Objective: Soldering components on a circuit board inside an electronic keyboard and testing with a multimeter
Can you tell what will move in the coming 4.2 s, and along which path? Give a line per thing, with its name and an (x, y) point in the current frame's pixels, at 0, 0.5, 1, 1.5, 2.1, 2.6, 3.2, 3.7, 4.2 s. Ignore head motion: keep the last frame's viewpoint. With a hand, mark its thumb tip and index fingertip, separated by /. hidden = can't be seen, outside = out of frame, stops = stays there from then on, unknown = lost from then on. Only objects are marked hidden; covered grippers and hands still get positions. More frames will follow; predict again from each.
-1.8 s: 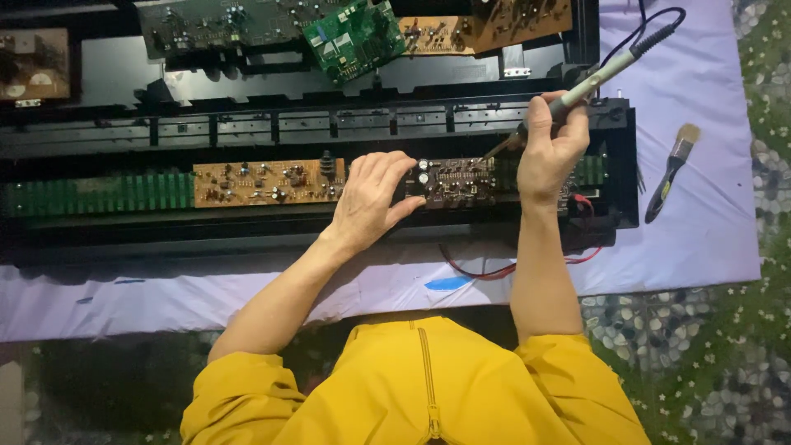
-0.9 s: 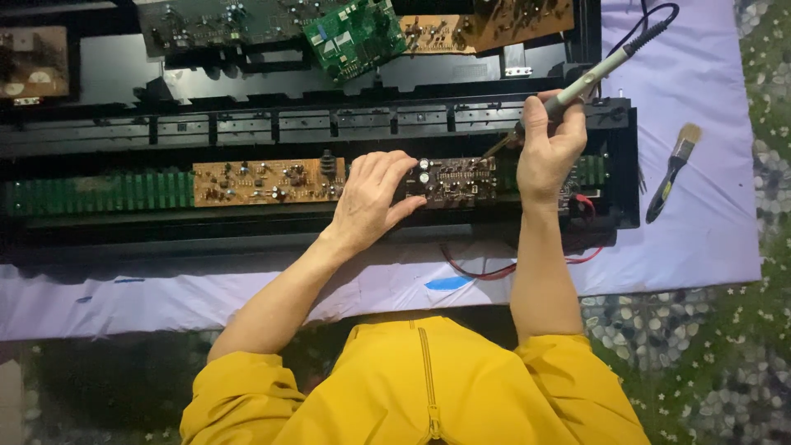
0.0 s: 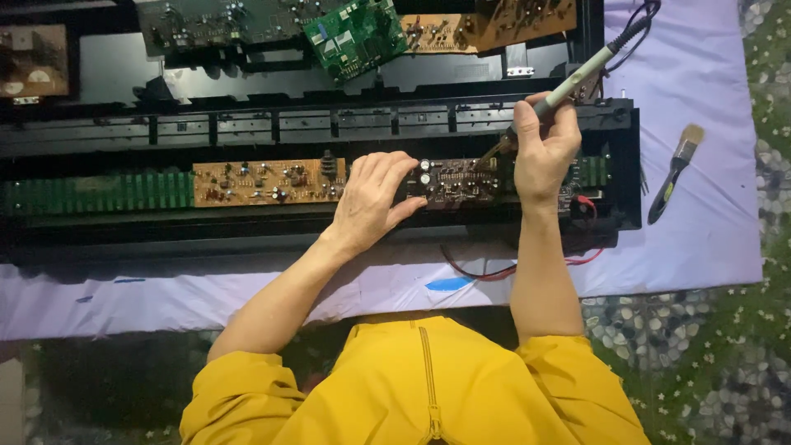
soldering iron with pale handle: (565, 89) (564, 90) (564, 89) (564, 89) (566, 90) (566, 91) (577, 90) (582, 91) (573, 90)

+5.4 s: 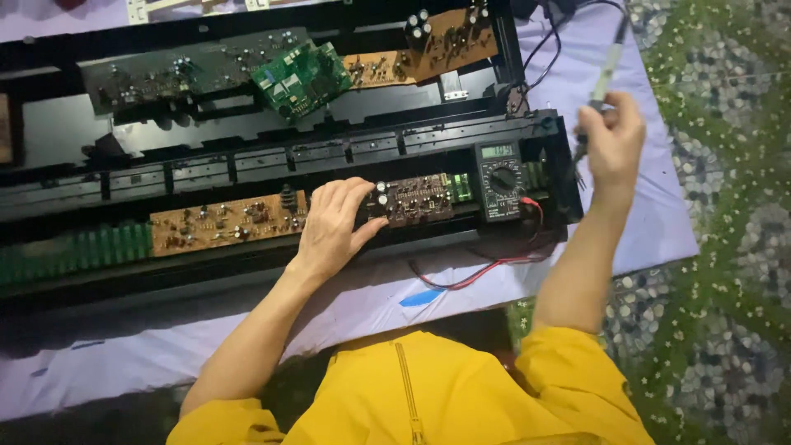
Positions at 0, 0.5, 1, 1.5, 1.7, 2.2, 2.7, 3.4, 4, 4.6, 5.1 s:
soldering iron with pale handle: (598, 94) (576, 121) (511, 112) stops
red multimeter test lead: (484, 271) (484, 271) (484, 271) (449, 264) (436, 279) (453, 251) (465, 248) (468, 232) (467, 247) (398, 322) (387, 303)
black multimeter test lead: (450, 284) (450, 284) (450, 284) (430, 273) (426, 252) (444, 241) (458, 235) (454, 241) (452, 248) (382, 249) (371, 225)
left hand: (388, 219)/(372, 183) (384, 218)/(373, 182) (387, 213)/(373, 179) (415, 272)/(417, 259) (418, 276)/(408, 275) (416, 277)/(405, 274) (411, 271)/(403, 262) (408, 268)/(401, 257) (414, 268)/(408, 251) (419, 301)/(393, 275) (362, 224)/(368, 221)
right hand: (582, 108)/(597, 99) (582, 142)/(592, 132) (465, 254)/(472, 255) (433, 260)/(455, 241) (438, 261)/(444, 248) (504, 228)/(499, 217) (515, 235)/(515, 234) (499, 238)/(504, 239) (485, 246)/(489, 248) (372, 219)/(366, 211) (379, 231)/(380, 236)

